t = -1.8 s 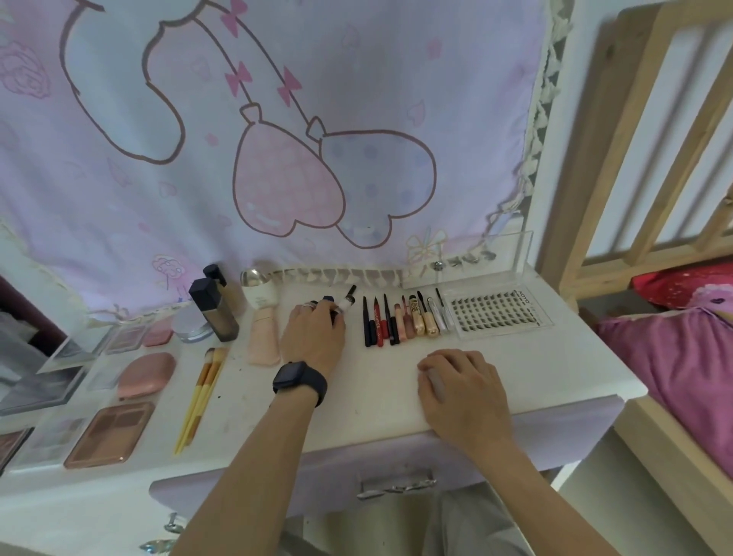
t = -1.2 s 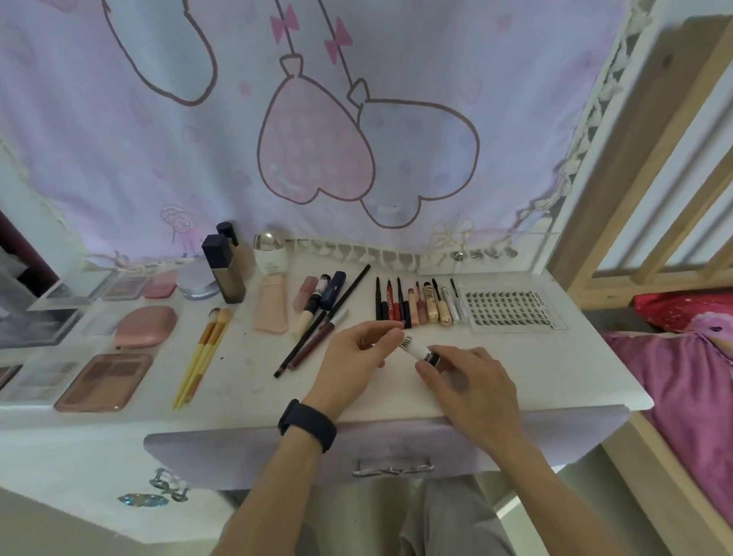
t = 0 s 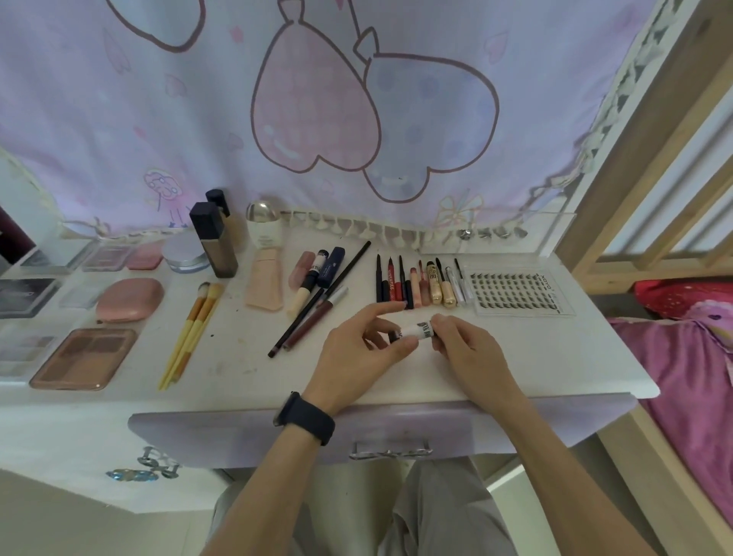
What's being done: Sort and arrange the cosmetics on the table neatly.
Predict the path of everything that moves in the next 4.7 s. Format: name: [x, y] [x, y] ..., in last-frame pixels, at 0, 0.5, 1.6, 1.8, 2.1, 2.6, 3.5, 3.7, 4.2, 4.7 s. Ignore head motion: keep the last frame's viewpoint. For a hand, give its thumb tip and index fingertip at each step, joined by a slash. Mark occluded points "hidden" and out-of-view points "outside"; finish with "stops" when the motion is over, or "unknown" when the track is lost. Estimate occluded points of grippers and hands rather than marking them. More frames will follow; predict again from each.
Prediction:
small white lip tint bottle: [410, 332] [408, 341] [406, 342] [406, 342] [407, 341] [398, 329] [425, 292] [462, 301] [464, 312] [468, 314]
black lip tint cap with short red applicator: [431, 329] [421, 338] [420, 341] [417, 342] [418, 341] [441, 324] [490, 304] [485, 311] [479, 314] [479, 313]
left hand: [412, 333]/[410, 310] [395, 322]/[390, 347] [388, 315]/[387, 352] [389, 317]/[383, 355] [387, 318]/[381, 354] [376, 304]/[393, 344] [422, 289]/[426, 290] [461, 305]/[456, 301] [461, 319]/[458, 306] [464, 321]/[458, 311]
right hand: [438, 316]/[435, 351] [427, 318]/[439, 361] [421, 328]/[415, 326] [418, 339]/[414, 334] [419, 330]/[413, 339] [439, 328]/[433, 305] [482, 316]/[487, 304] [476, 319]/[477, 310] [472, 322]/[476, 316] [472, 321]/[475, 321]

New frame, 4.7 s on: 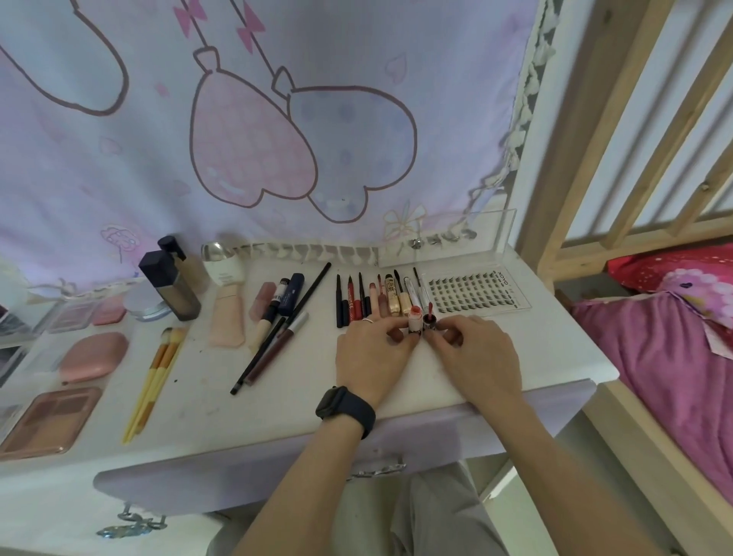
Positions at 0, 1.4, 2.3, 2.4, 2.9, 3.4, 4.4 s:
slim dark red lip gloss tube: [269, 357] [280, 341] [355, 363] [359, 363] [347, 370] stops
white-handled lip gloss wand: [299, 322] [298, 321] [377, 354] [379, 355] [376, 358] [373, 357] [381, 355]
left hand: [419, 329]/[415, 319] [271, 353]/[267, 340] [345, 364]/[352, 362] [347, 365]/[348, 369] [336, 361]/[330, 388] stops
right hand: [428, 328]/[434, 327] [344, 381]/[344, 371] [370, 344]/[368, 357] [373, 345]/[369, 356] [361, 359]/[361, 355] [364, 348]/[364, 349] [380, 352]/[371, 351]

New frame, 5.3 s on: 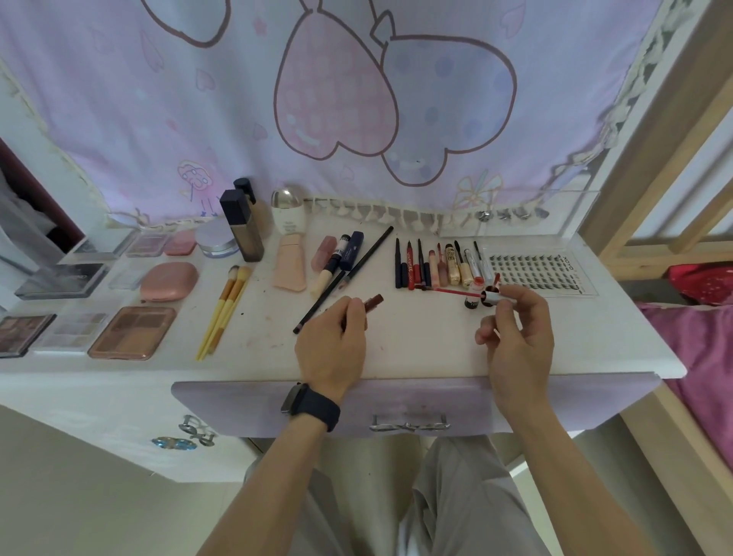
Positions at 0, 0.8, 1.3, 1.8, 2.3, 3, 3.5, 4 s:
slim dark red lip gloss tube: [369, 306] [377, 274] [377, 268] [370, 265] [369, 264] [374, 261] [378, 262] [382, 260]
white-handled lip gloss wand: [486, 296] [452, 293] [443, 299] [410, 295] [386, 283] [383, 281] [387, 272] [391, 270]
left hand: [353, 302]/[361, 329] [373, 276]/[364, 275] [380, 285]/[376, 271] [366, 285]/[368, 271] [366, 283]/[368, 269] [368, 282]/[372, 270] [376, 280]/[379, 270] [378, 280]/[382, 269]
right hand: [501, 303]/[498, 292] [465, 307]/[470, 300] [447, 312]/[456, 309] [409, 308]/[418, 318] [384, 290]/[392, 307] [385, 295]/[391, 285] [388, 283]/[386, 279] [395, 280]/[390, 277]

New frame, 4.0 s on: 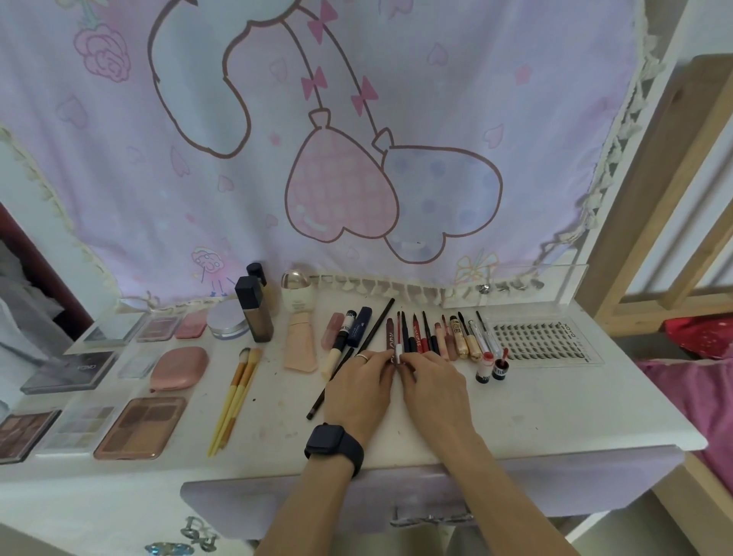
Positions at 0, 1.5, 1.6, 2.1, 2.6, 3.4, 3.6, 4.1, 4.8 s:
long black lip pencil with red tip: [376, 327] [379, 317] [379, 319] [390, 312] [453, 385] [478, 385] [481, 384] [520, 374] [430, 366]
small clear pencil cap: hidden hidden hidden hidden [398, 398] [417, 402] [420, 404] [414, 404] [337, 362]
left hand: [389, 359]/[391, 346] [370, 335]/[361, 327] [369, 336]/[360, 325] [380, 332]/[371, 332] [408, 397]/[402, 386] [413, 406]/[403, 398] [416, 410]/[404, 400] [409, 405]/[397, 404] [331, 369]/[331, 365]
right hand: [405, 358]/[400, 354] [438, 407]/[436, 396] [439, 409]/[437, 397] [433, 399]/[436, 389] [484, 371]/[473, 385] [523, 365]/[504, 384] [525, 364]/[506, 386] [565, 365]/[549, 372] [451, 384]/[440, 369]

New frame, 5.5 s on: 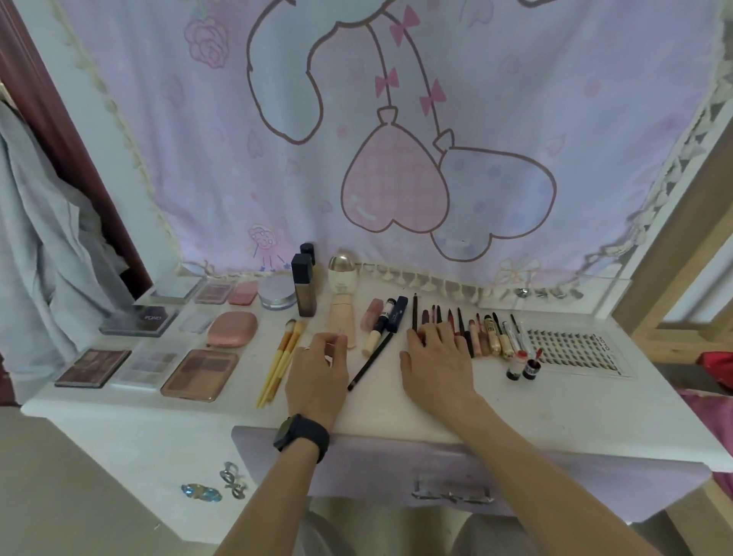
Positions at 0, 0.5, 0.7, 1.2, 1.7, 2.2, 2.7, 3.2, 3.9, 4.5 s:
navy lipstick with pale tip: [400, 307] [400, 307] [400, 307] [400, 307] [400, 307] [400, 307] [400, 307] [399, 307] [460, 370] [459, 392]
navy lipstick cap: [393, 324] [393, 324] [393, 324] [393, 324] [393, 324] [393, 324] [393, 324] [408, 338] [433, 361] [437, 387]
left hand: [340, 335]/[338, 338] [337, 339]/[335, 331] [352, 338]/[348, 333] [403, 329]/[402, 332] [408, 326]/[411, 331] [400, 328]/[403, 323] [396, 316]/[388, 310] [394, 315]/[380, 309] [428, 356]/[436, 349] [433, 366]/[426, 395]
right hand: [405, 350]/[411, 334] [411, 358]/[415, 346] [439, 387]/[442, 369] [456, 406]/[460, 392] [457, 402]/[459, 390] [457, 405]/[460, 393] [455, 402]/[455, 388] [456, 403]/[456, 388] [485, 368]/[479, 362] [481, 377]/[479, 413]

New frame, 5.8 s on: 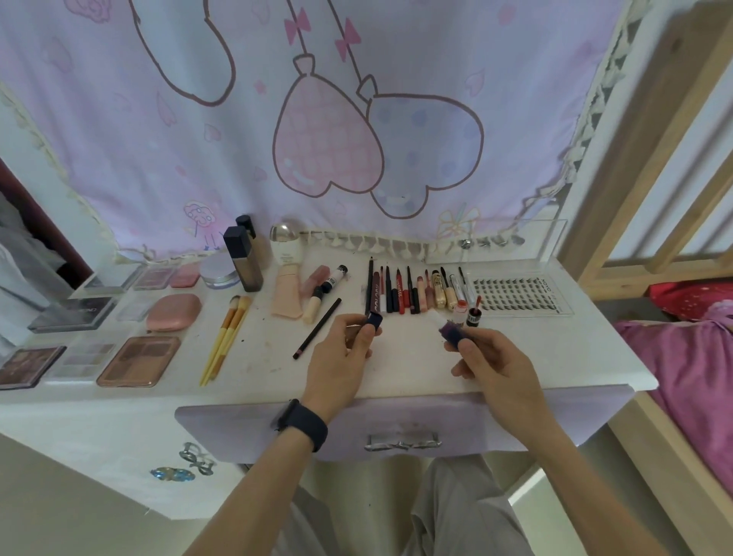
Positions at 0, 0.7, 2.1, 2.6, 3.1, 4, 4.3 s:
navy lipstick with pale tip: [452, 334] [519, 333] [469, 335] [458, 323] [465, 325] stops
navy lipstick cap: [373, 321] [460, 339] [495, 332] [489, 330] stops
left hand: [369, 325]/[368, 319] [460, 342]/[459, 334] [472, 336]/[477, 330] [463, 329]/[467, 314] [468, 337]/[463, 325] [469, 339]/[460, 327] [469, 339]/[456, 330]
right hand: [463, 342]/[457, 331] [520, 342]/[519, 331] [489, 350]/[506, 338] [484, 338]/[486, 316] [483, 338]/[488, 326] stops

